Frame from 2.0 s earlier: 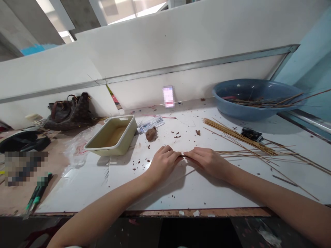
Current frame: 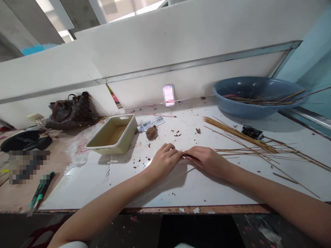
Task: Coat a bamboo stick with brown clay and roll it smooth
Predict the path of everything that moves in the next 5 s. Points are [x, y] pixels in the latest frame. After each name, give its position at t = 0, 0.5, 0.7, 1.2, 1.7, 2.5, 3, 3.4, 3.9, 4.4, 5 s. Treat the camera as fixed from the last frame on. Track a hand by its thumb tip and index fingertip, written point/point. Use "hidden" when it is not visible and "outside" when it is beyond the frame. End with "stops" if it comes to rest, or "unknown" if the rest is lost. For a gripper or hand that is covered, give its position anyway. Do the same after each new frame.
left hand: [184, 158]/[184, 155] [183, 159]/[184, 158] [182, 156]/[182, 153] [182, 159]/[184, 157] [182, 157]/[184, 153] [175, 152]/[178, 151] [178, 153]/[178, 152] [178, 152]/[178, 152] [178, 151]/[179, 149] [181, 154]/[182, 151] [181, 154]/[182, 155]
right hand: [187, 159]/[182, 155] [187, 161]/[183, 158] [188, 158]/[183, 153] [188, 159]/[182, 157] [188, 158]/[182, 154] [192, 152]/[186, 147] [191, 153]/[186, 152] [191, 153]/[187, 149] [193, 152]/[188, 150] [191, 155]/[185, 152] [190, 157]/[185, 155]

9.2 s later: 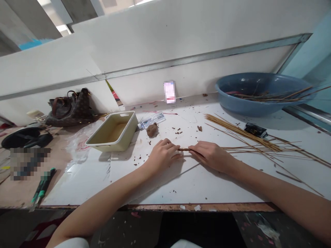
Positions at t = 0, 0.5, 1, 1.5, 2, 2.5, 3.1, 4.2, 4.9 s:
left hand: [182, 154]/[181, 149] [185, 155]/[183, 153] [185, 156]/[185, 155] [185, 156]/[185, 154] [186, 156]/[186, 162] [183, 153]/[182, 155] [186, 155]/[185, 157] [186, 156]/[185, 157] [186, 156]/[185, 160]
right hand: [192, 154]/[187, 151] [189, 158]/[184, 152] [191, 158]/[184, 156] [190, 159]/[184, 155] [190, 161]/[182, 158] [190, 155]/[183, 150] [188, 157]/[183, 155] stops

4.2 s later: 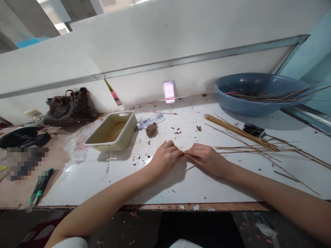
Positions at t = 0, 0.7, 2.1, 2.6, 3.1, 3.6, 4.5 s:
bamboo stick coated with brown clay: [185, 154] [185, 154] [185, 150] [185, 149] stops
left hand: [185, 156]/[184, 157] [185, 156]/[184, 160] [180, 152]/[182, 153] [180, 151]/[180, 151] [179, 150]/[180, 151] stops
right hand: [187, 157]/[183, 157] [187, 158]/[182, 157] [190, 153]/[186, 151] [191, 151]/[187, 148] [192, 149]/[189, 150] [192, 150]/[189, 145] [195, 150]/[188, 146]

